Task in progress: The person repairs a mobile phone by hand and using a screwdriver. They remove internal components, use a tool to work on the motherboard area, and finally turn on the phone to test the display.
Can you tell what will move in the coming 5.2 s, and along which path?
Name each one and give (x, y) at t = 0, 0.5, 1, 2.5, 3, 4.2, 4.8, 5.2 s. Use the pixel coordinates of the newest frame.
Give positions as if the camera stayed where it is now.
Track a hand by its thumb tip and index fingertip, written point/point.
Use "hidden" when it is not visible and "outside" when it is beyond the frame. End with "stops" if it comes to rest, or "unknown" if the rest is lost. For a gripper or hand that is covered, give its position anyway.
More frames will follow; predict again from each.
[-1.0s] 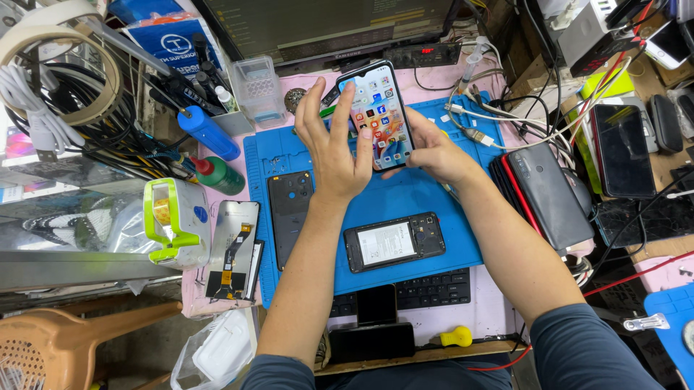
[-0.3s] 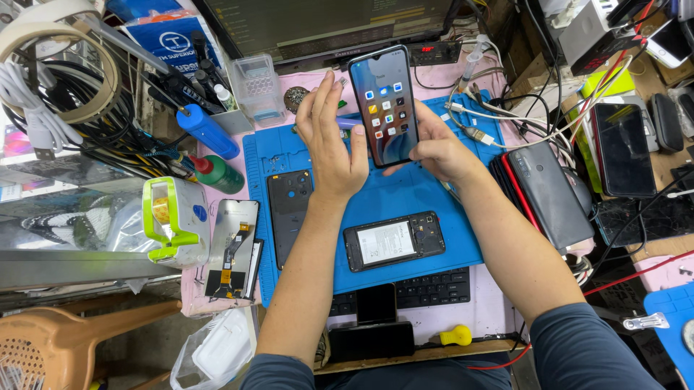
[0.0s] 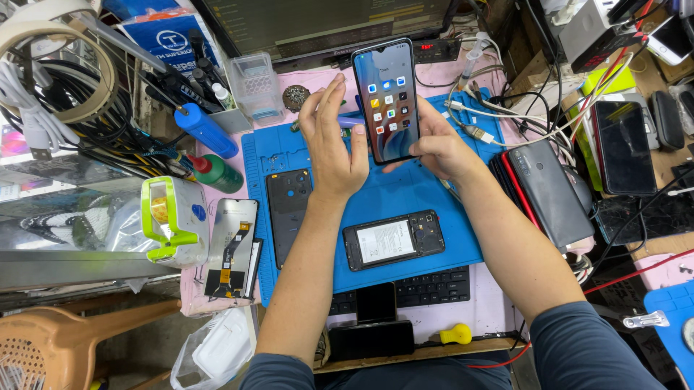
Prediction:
smartphone with lit colorful screen: (387, 101) (397, 97) (393, 96) (379, 111) (376, 114) (381, 110) (384, 107) (385, 106)
left hand: (358, 127)/(342, 86) (367, 127)/(351, 89) (364, 128)/(350, 88) (370, 128)/(370, 90) (373, 125)/(361, 84) (360, 141)/(335, 72) (360, 130)/(336, 76) (364, 125)/(349, 84)
right hand: (416, 150)/(393, 89) (398, 128)/(396, 92) (394, 142)/(396, 84) (393, 167)/(380, 103) (394, 167)/(379, 106) (396, 166)/(384, 99) (400, 162)/(388, 97) (402, 158)/(391, 92)

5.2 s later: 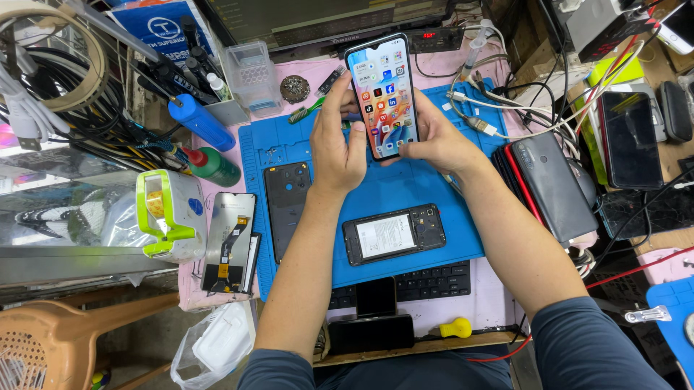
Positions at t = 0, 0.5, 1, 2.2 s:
left hand: (361, 117)/(346, 75) (373, 129)/(371, 87) (365, 125)/(357, 89) (385, 140)/(398, 111)

